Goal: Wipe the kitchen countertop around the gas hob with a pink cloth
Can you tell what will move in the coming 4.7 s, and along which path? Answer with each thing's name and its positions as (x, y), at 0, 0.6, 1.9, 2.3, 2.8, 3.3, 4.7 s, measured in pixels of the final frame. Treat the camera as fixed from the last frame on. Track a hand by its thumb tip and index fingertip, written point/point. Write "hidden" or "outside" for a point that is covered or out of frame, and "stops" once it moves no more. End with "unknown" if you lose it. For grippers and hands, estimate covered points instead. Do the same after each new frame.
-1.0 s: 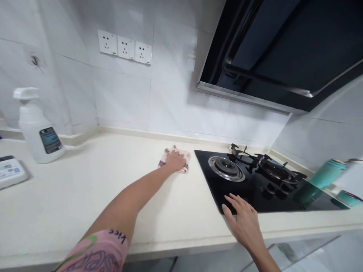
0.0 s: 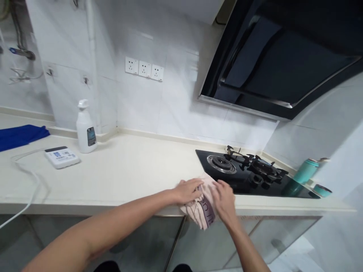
pink cloth with purple print: (202, 202) (177, 194) (206, 172) (199, 157) (224, 178) (245, 167) (281, 194)
left hand: (202, 193)/(205, 184) (146, 186)/(148, 181) (148, 189)/(149, 182) (146, 191)/(148, 182) (146, 189)/(147, 182) (144, 189)/(146, 181) (146, 187)/(147, 180)
right hand: (213, 187)/(211, 183) (174, 189)/(175, 184) (200, 172)/(197, 168) (195, 156)/(193, 153) (226, 173)/(220, 167) (234, 165)/(237, 165) (271, 194)/(272, 195)

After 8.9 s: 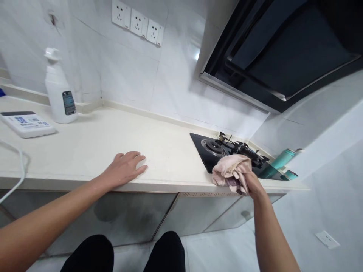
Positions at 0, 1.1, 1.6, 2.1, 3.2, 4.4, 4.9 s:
pink cloth with purple print: hidden (176, 180) (257, 179) (221, 164) (193, 177) (176, 179) (74, 178)
left hand: (143, 166)/(144, 160) (140, 165)/(143, 160) (142, 166)/(144, 161) (144, 165)/(144, 161) (146, 167)/(145, 164) (183, 196)/(179, 178) (61, 200)/(65, 171)

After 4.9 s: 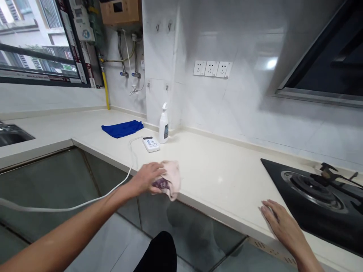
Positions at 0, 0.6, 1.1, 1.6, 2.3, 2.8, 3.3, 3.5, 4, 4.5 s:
pink cloth with purple print: (167, 179) (172, 183) (260, 224) (182, 188) (201, 196) (246, 221) (145, 166) (151, 169) (243, 214) (236, 212)
left hand: (161, 191)/(164, 173) (168, 193)/(174, 179) (266, 243)/(266, 226) (177, 194)/(177, 184) (207, 211)/(200, 197) (249, 239)/(238, 213) (148, 168)/(144, 165) (152, 168)/(147, 166) (253, 234)/(243, 215) (240, 232)/(236, 212)
right hand: (263, 209)/(262, 204) (263, 207)/(261, 203) (277, 205)/(266, 204) (272, 206)/(262, 204) (266, 207)/(259, 204) (273, 208)/(263, 207) (272, 205)/(262, 204) (279, 203)/(265, 200) (288, 202)/(268, 196) (274, 205)/(263, 204)

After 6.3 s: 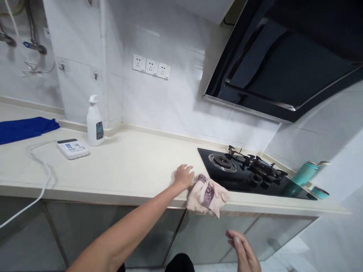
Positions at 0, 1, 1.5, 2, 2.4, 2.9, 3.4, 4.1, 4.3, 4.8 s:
pink cloth with purple print: (207, 196) (197, 180) (183, 161) (173, 147) (140, 173) (190, 161) (143, 188) (199, 184) (194, 176) (177, 148)
left hand: (199, 172)/(195, 170) (126, 179)/(126, 174) (126, 178)/(127, 173) (124, 176)/(124, 171) (124, 177)/(124, 175) (124, 174)/(124, 175) (127, 175)/(125, 177) (116, 173)/(117, 173) (124, 162)/(125, 162) (121, 154)/(123, 155)

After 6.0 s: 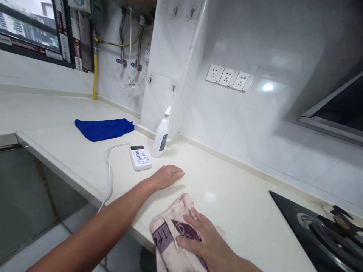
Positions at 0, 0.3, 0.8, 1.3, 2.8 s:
pink cloth with purple print: (179, 236) (184, 186) (237, 175) (211, 180) (244, 180)
left hand: (184, 172)/(183, 176) (182, 170)/(182, 175) (180, 173)/(176, 179) stops
right hand: outside/(179, 245) (185, 191)/(181, 179) (235, 173)/(241, 172) (206, 184)/(208, 176) (240, 181)/(242, 175)

